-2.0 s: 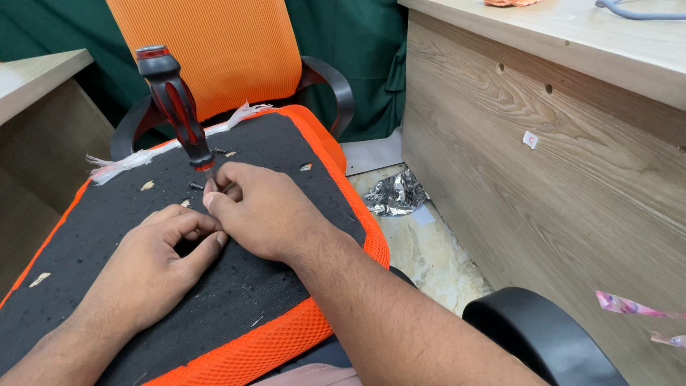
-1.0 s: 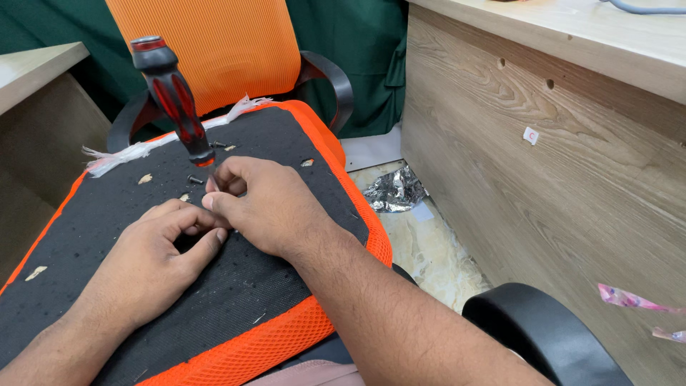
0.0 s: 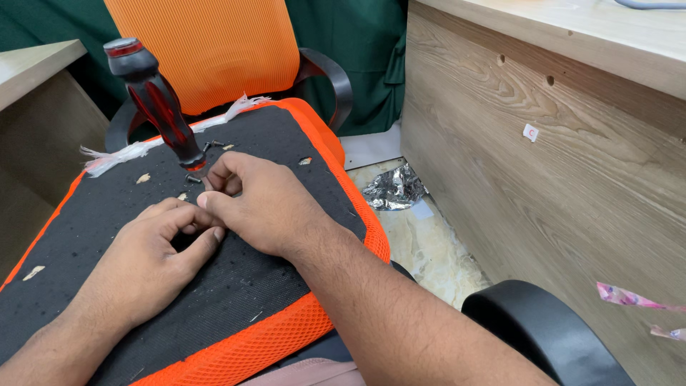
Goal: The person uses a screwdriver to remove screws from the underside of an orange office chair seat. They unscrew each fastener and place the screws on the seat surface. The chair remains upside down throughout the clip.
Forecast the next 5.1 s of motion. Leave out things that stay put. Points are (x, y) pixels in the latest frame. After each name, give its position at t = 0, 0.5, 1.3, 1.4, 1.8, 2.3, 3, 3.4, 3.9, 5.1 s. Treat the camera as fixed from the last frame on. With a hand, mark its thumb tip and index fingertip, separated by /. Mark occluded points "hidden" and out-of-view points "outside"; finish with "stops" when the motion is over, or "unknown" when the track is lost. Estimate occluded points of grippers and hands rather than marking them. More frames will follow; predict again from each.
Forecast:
red and black screwdriver: (178, 135) (187, 129) (191, 123) (201, 123) (223, 111) (220, 90) (168, 120) (158, 132) (145, 138) (124, 151)
orange seat cushion with black underside: (207, 228) (207, 228) (215, 220) (220, 219) (223, 216) (224, 207) (230, 211) (244, 212) stops
left hand: (224, 236)/(209, 239) (218, 233)/(214, 229) (165, 250)/(169, 239) (155, 249)/(157, 243) (123, 263)/(133, 251) (124, 253)/(146, 247) (125, 257)/(137, 246) (128, 282)/(140, 255) (120, 256)/(132, 249) (145, 267)/(144, 244)
right hand: (206, 198)/(214, 191) (207, 195)/(217, 193) (222, 193)/(218, 187) (225, 195)/(230, 188) (234, 187)/(242, 184) (229, 162)/(237, 160) (174, 191)/(176, 186) (175, 207)/(182, 196) (172, 208)/(177, 202) (154, 222)/(158, 215)

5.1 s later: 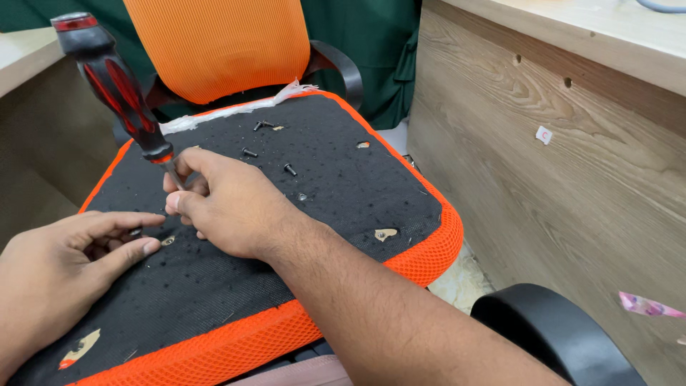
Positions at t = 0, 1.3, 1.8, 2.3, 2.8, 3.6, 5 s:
red and black screwdriver: (143, 128) (148, 125) (156, 129) (151, 129) (150, 125) (151, 127) (82, 119)
black screw: (133, 232) (132, 225) (135, 240) (144, 230) (152, 230) (148, 230) hidden
left hand: (154, 247)/(153, 225) (149, 249)/(151, 220) (145, 251)/(164, 227) (157, 245)/(152, 236) (164, 243)/(164, 240) (165, 247)/(156, 238) (159, 236)/(159, 234)
right hand: (170, 201)/(173, 194) (157, 191)/(160, 182) (157, 192)/(162, 184) (158, 195)/(162, 184) (153, 194)/(157, 181) (151, 196)/(156, 184) (108, 194)/(119, 179)

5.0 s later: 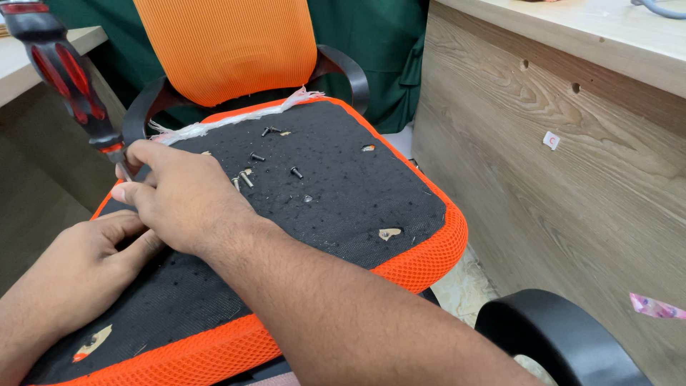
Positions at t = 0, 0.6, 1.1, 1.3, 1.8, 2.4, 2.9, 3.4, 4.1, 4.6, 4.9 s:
red and black screwdriver: (93, 118) (105, 111) (100, 116) (83, 124) (98, 115) (123, 110) (122, 112) (127, 110) (111, 116) (115, 119) (116, 114)
left hand: (166, 235)/(166, 233) (161, 237)/(162, 241) (167, 236)/(156, 234) (165, 238)/(158, 237) (170, 238)/(160, 211) (169, 239)/(171, 224) (171, 239)/(168, 230) (168, 238)/(167, 229) (170, 238)/(169, 228) (167, 240)/(165, 232) (170, 237)/(175, 222)
right hand: (117, 193)/(128, 178) (127, 197)/(141, 179) (133, 200)/(144, 183) (129, 203)/(138, 182) (129, 198)/(147, 186) (138, 198)/(150, 167) (139, 197)/(148, 178) (145, 187)/(144, 174) (136, 196)/(141, 182) (141, 198)/(150, 186) (149, 186)/(137, 181)

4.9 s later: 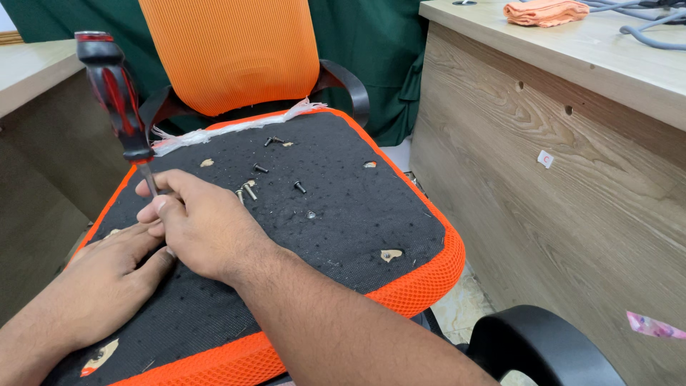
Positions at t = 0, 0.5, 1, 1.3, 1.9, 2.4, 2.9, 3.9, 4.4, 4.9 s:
red and black screwdriver: (129, 129) (113, 136) (123, 133) (150, 128) (145, 134) (129, 135) (132, 135) (99, 141) (128, 138) (136, 139)
left hand: (172, 248)/(177, 233) (172, 249)/(165, 247) (169, 249)/(165, 237) (166, 250)/(168, 236) (172, 247)/(178, 221) (169, 252)/(170, 241) (166, 251)/(166, 248) (171, 248)/(169, 245) (158, 263)/(169, 239) (175, 269)/(172, 229)
right hand: (157, 199)/(144, 193) (142, 212)/(143, 205) (151, 215)/(151, 204) (157, 198)/(145, 191) (158, 204)/(146, 200) (150, 212)/(157, 202) (153, 209)/(147, 198) (148, 219)/(156, 208) (152, 216)/(160, 206) (149, 217)/(153, 200)

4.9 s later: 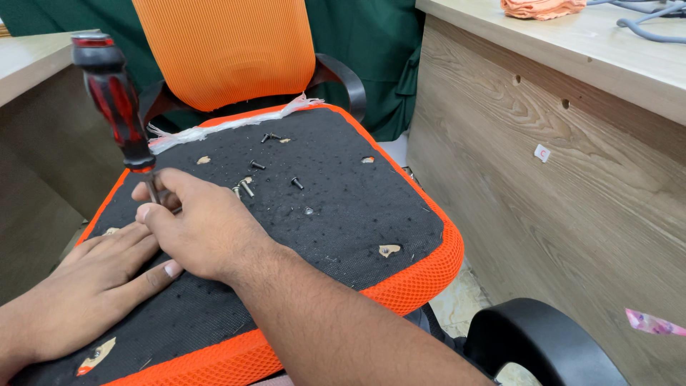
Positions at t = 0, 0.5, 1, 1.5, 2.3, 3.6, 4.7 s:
red and black screwdriver: (129, 135) (133, 129) (110, 134) (135, 135) (124, 136) (134, 136) (133, 134)
right hand: (144, 214)/(148, 197) (147, 201)/(140, 195) (148, 213)/(149, 200) (151, 214)/(158, 205) (146, 217)/(148, 197) (145, 212)/(151, 201) (159, 214)/(154, 203)

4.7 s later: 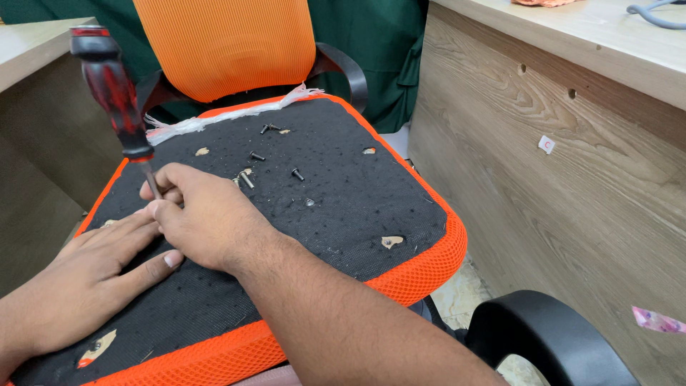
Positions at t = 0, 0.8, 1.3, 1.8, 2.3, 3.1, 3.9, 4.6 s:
red and black screwdriver: (128, 125) (134, 125) (121, 119) (121, 206) (173, 137) (232, 162) (222, 139) (219, 146)
silver screw: (234, 185) (234, 185) (234, 185) (234, 185) (234, 185) (234, 185) (213, 188) (188, 192)
left hand: (171, 260)/(170, 216) (170, 260)/(164, 215) (171, 261)/(169, 220) (163, 258)/(167, 242) (146, 309)/(157, 248) (144, 303)/(158, 256) (224, 196)/(214, 182) (174, 199)/(181, 189)
right hand: (155, 206)/(151, 196) (156, 210)/(157, 196) (155, 201)/(160, 189) (169, 243)/(183, 216) (223, 168)/(225, 179) (265, 178)/(265, 168) (258, 151)/(264, 153) (254, 158)/(263, 161)

